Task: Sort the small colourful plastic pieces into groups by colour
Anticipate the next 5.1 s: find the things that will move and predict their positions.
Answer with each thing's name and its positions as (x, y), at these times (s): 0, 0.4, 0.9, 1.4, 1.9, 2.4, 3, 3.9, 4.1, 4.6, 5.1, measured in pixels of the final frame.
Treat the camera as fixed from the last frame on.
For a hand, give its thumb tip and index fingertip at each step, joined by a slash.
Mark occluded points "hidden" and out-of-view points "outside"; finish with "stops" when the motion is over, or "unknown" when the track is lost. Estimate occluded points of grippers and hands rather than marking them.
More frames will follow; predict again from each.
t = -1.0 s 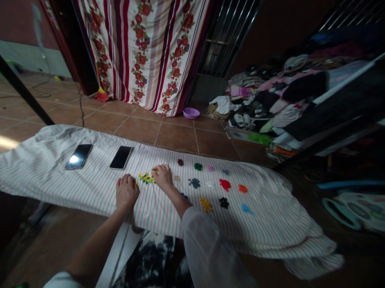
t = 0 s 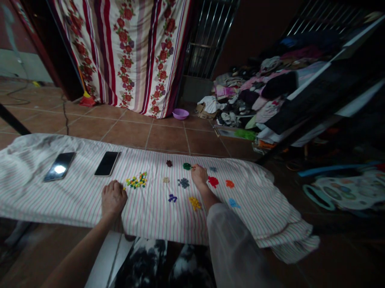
left hand: (122, 189)/(121, 186) (122, 189)/(121, 185) (122, 189)/(121, 185) (122, 189)/(121, 186) (122, 189)/(121, 185) (121, 189)/(121, 184) (122, 189)/(121, 185) (120, 189)/(121, 186) (120, 190)/(121, 187) (130, 194)/(123, 183) (135, 190)/(128, 177)
right hand: (194, 169)/(192, 168) (193, 170)/(190, 167) (192, 170)/(190, 166) (199, 167)/(195, 164) (197, 168)/(194, 164) (198, 167)/(195, 166) (203, 166)/(199, 164) (187, 183)/(182, 180) (183, 193)/(177, 189) (161, 207)/(153, 203) (146, 193)/(147, 183)

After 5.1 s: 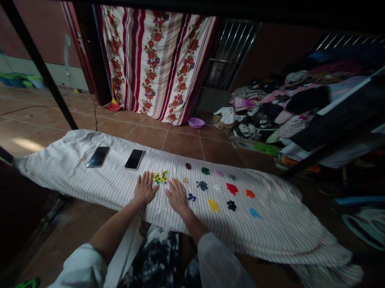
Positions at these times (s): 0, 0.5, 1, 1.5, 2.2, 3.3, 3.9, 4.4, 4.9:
pile of mixed yellow and green plastic pieces: (160, 178) (165, 175) hidden hidden (162, 181) (168, 180) stops
left hand: (158, 185)/(152, 174) (167, 179)/(165, 168) (168, 176)/(171, 174) (166, 188)/(169, 182) (162, 193)/(161, 178) (167, 191)/(172, 180) (164, 192)/(165, 179) (162, 192)/(162, 180) (162, 190)/(162, 181)
right hand: (167, 189)/(168, 181) (169, 188)/(169, 181) (169, 188)/(169, 182) (171, 187)/(170, 182) (172, 187)/(170, 182) stops

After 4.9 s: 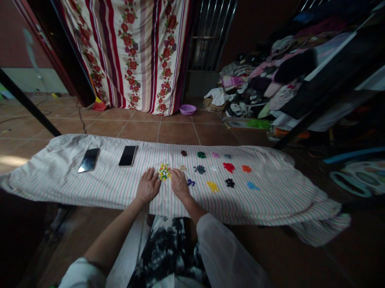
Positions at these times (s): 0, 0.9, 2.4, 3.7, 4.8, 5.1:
left hand: (160, 181)/(160, 172) (166, 176)/(167, 169) (155, 200)/(155, 185) (160, 187)/(163, 177) (160, 185)/(166, 176) (158, 184)/(160, 174)

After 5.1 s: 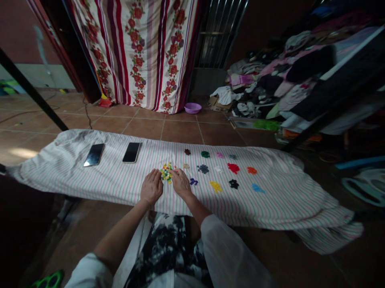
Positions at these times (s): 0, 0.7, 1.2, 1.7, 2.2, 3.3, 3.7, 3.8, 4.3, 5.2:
small white plastic piece: hidden hidden hidden hidden hidden (170, 167) (186, 165) (194, 163) (221, 166) (220, 167)
right hand: (173, 176)/(168, 171) (175, 177)/(169, 175) (175, 176)/(169, 172) (174, 174)/(169, 171) (169, 171)/(167, 172) (172, 170)/(169, 169) (191, 168)/(186, 166) (199, 168)/(193, 164) (226, 170)/(219, 167) (225, 170)/(219, 167)

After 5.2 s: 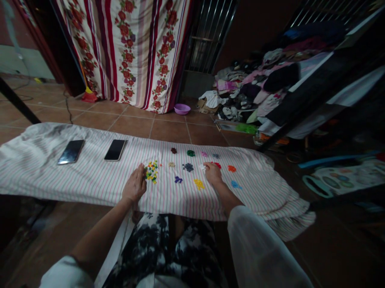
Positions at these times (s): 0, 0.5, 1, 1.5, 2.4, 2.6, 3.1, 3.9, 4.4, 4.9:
small green plastic piece: hidden hidden hidden hidden hidden hidden (153, 164) (166, 161) (190, 153) (195, 153)
right hand: (208, 168)/(203, 165) (208, 167)/(203, 165) (191, 162)/(186, 159) (161, 167)/(158, 167) (158, 168)/(155, 167) (159, 168)/(155, 167) (157, 167)/(155, 168) (167, 161)/(166, 162) (193, 156)/(188, 154) (197, 155)/(193, 152)

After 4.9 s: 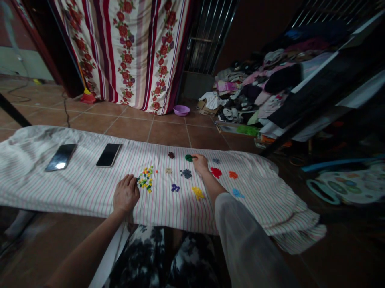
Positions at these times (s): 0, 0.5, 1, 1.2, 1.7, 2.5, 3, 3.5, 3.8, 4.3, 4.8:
small green plastic piece: hidden hidden hidden hidden hidden (149, 184) (150, 182) (153, 181) (155, 178) (168, 170) (194, 158)
right hand: (196, 159)/(191, 156) (194, 159)/(189, 156) (188, 160)/(183, 158) (177, 164)/(171, 162) (151, 185)/(146, 184) (151, 187)/(146, 185) (152, 186)/(148, 183) (155, 185)/(151, 181) (156, 183)/(154, 180) (170, 173)/(167, 170) (194, 159)/(193, 156)

